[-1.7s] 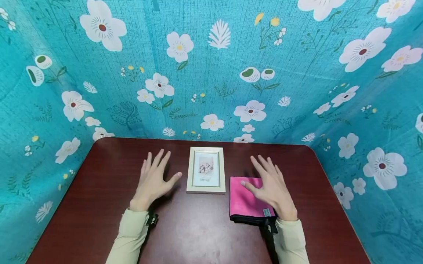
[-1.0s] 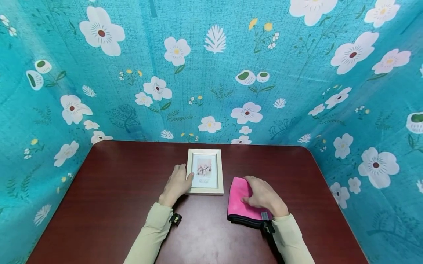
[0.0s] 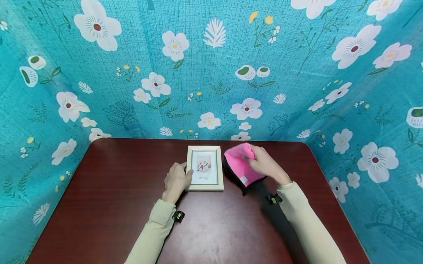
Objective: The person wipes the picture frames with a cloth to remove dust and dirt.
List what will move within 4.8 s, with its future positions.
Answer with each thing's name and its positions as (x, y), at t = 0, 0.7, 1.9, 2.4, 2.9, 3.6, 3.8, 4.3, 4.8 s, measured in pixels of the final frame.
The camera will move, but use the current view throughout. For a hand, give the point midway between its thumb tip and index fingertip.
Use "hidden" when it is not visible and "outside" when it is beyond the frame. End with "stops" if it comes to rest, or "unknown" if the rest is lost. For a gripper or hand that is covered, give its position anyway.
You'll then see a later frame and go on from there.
pink cloth with black trim: (243, 165) (213, 138) (192, 145) (201, 144) (209, 145) (219, 140) (210, 137) (190, 142) (193, 143)
right hand: (246, 157) (213, 131) (197, 148) (201, 149) (210, 147) (222, 140) (212, 136) (191, 141) (194, 149)

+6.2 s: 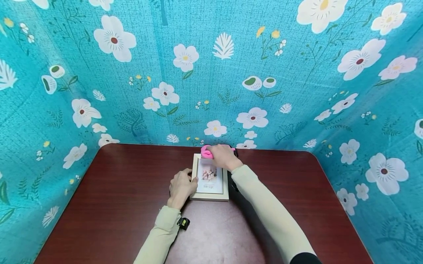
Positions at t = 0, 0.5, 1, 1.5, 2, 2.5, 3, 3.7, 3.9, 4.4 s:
pink cloth with black trim: (210, 152) (219, 153) (212, 146) (206, 148) (206, 156) (213, 156) (223, 157) (223, 150) (214, 150) (209, 157)
right hand: (210, 156) (220, 155) (215, 144) (201, 148) (202, 160) (211, 162) (220, 161) (227, 149) (216, 148) (199, 163)

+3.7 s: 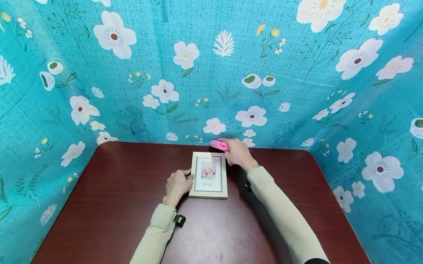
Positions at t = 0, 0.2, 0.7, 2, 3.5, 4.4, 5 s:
pink cloth with black trim: (221, 147) (212, 146) (208, 153) (219, 155) (231, 159) (233, 167) (233, 173)
right hand: (225, 146) (215, 145) (198, 159) (210, 162) (233, 156) (234, 162) (235, 169)

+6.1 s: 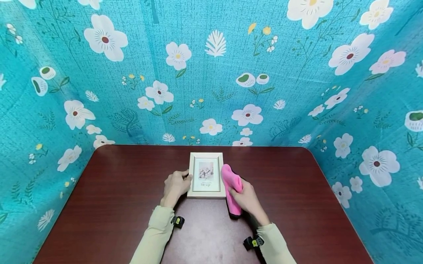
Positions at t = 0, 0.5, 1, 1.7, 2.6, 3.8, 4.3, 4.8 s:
pink cloth with black trim: (232, 189) (241, 186) (238, 163) (229, 164) (231, 173) (233, 185) (234, 191) (237, 200)
right hand: (235, 188) (247, 184) (240, 158) (231, 158) (233, 167) (234, 180) (236, 188) (238, 196)

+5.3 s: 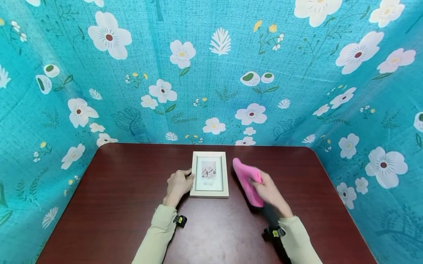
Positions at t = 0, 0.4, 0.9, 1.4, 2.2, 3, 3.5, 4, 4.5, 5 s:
pink cloth with black trim: (249, 182) (235, 157) (233, 158) (234, 163) (237, 176) (238, 188) (238, 189) (238, 167) (233, 159) (231, 158)
right hand: (250, 174) (238, 154) (227, 161) (228, 167) (230, 182) (232, 196) (238, 197) (240, 163) (235, 156) (226, 160)

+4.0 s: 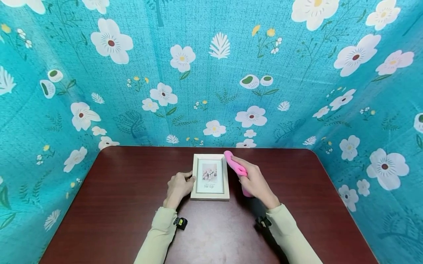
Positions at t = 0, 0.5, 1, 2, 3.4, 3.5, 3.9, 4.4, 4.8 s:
pink cloth with black trim: (239, 169) (233, 161) (232, 161) (232, 166) (234, 181) (234, 182) (236, 189) (235, 190) (216, 191)
right hand: (240, 165) (236, 158) (227, 162) (228, 170) (230, 187) (231, 189) (231, 196) (231, 196) (208, 198)

